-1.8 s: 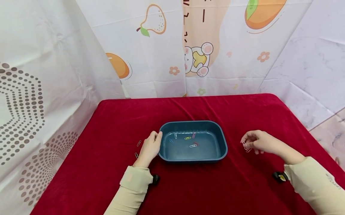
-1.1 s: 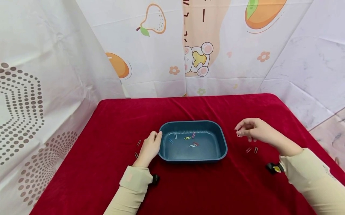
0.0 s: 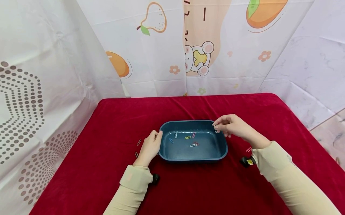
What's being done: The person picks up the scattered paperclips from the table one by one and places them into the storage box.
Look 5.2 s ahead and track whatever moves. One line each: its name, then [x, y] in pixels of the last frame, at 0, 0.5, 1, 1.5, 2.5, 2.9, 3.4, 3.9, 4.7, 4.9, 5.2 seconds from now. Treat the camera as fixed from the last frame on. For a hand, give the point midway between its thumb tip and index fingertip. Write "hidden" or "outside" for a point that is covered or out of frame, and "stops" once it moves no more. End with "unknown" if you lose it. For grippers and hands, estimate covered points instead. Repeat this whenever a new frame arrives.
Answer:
white paperclip: [216, 129] [210, 131] [208, 133] [206, 135] [206, 142] stops
right hand: [214, 127] [208, 130] [206, 132] [205, 134] [212, 128] [224, 127] [240, 129] [247, 133] [249, 144] [249, 147] [249, 149]

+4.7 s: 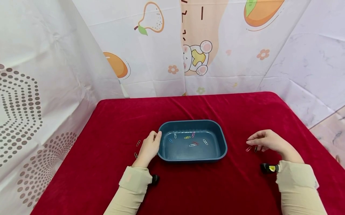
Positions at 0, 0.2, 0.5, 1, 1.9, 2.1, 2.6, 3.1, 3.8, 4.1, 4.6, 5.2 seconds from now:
pink paperclip: [249, 149] [249, 149] [249, 149] [248, 149] [247, 150] [247, 150] [247, 150] [240, 143] [233, 130] [227, 125] [217, 116] [203, 114]
right hand: [249, 143] [249, 146] [248, 148] [248, 149] [248, 150] [247, 150] [248, 151] [240, 142] [233, 129] [228, 124] [217, 115] [203, 114]

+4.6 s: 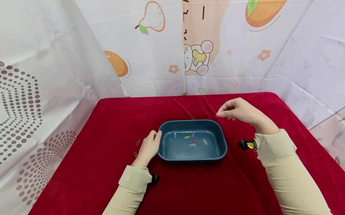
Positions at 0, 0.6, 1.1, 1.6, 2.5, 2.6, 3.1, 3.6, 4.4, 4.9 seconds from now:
pink paperclip: [217, 116] [203, 114] [192, 119] [186, 126] [181, 136] [181, 136] [183, 140] stops
right hand: [218, 115] [203, 114] [192, 119] [185, 126] [179, 135] [179, 136] [179, 134] [182, 124] [205, 120] [218, 123]

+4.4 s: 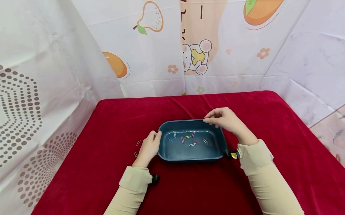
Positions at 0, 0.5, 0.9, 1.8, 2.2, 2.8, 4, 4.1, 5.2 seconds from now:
green paperclip: [256, 148] [256, 148] [256, 148] [256, 148] [256, 148] [256, 148] [254, 149] [254, 150] [248, 139]
right hand: [204, 120] [218, 123] [233, 127] [255, 134] [258, 142] [258, 147] [257, 150] [257, 150] [251, 139]

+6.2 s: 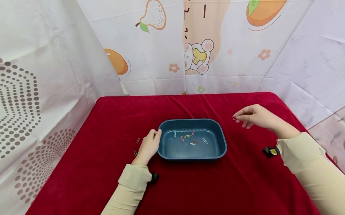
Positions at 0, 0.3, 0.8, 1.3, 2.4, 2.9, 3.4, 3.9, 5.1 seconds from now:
green paperclip: [234, 118] [230, 113] [218, 110] [208, 110] [191, 119] [182, 127] [178, 135] [176, 139] [178, 144]
right hand: [235, 118] [231, 112] [219, 110] [208, 110] [190, 118] [182, 127] [177, 136] [175, 139] [175, 135]

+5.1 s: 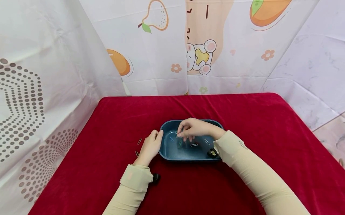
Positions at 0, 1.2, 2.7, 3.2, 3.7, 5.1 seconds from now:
pale yellow paperclip: hidden [157, 136] [157, 136] [157, 136] [157, 137] [157, 127]
left hand: [160, 136] [156, 132] [154, 133] [156, 137] [156, 138] [153, 130]
right hand: [177, 136] [214, 107] [222, 121] [219, 122] stops

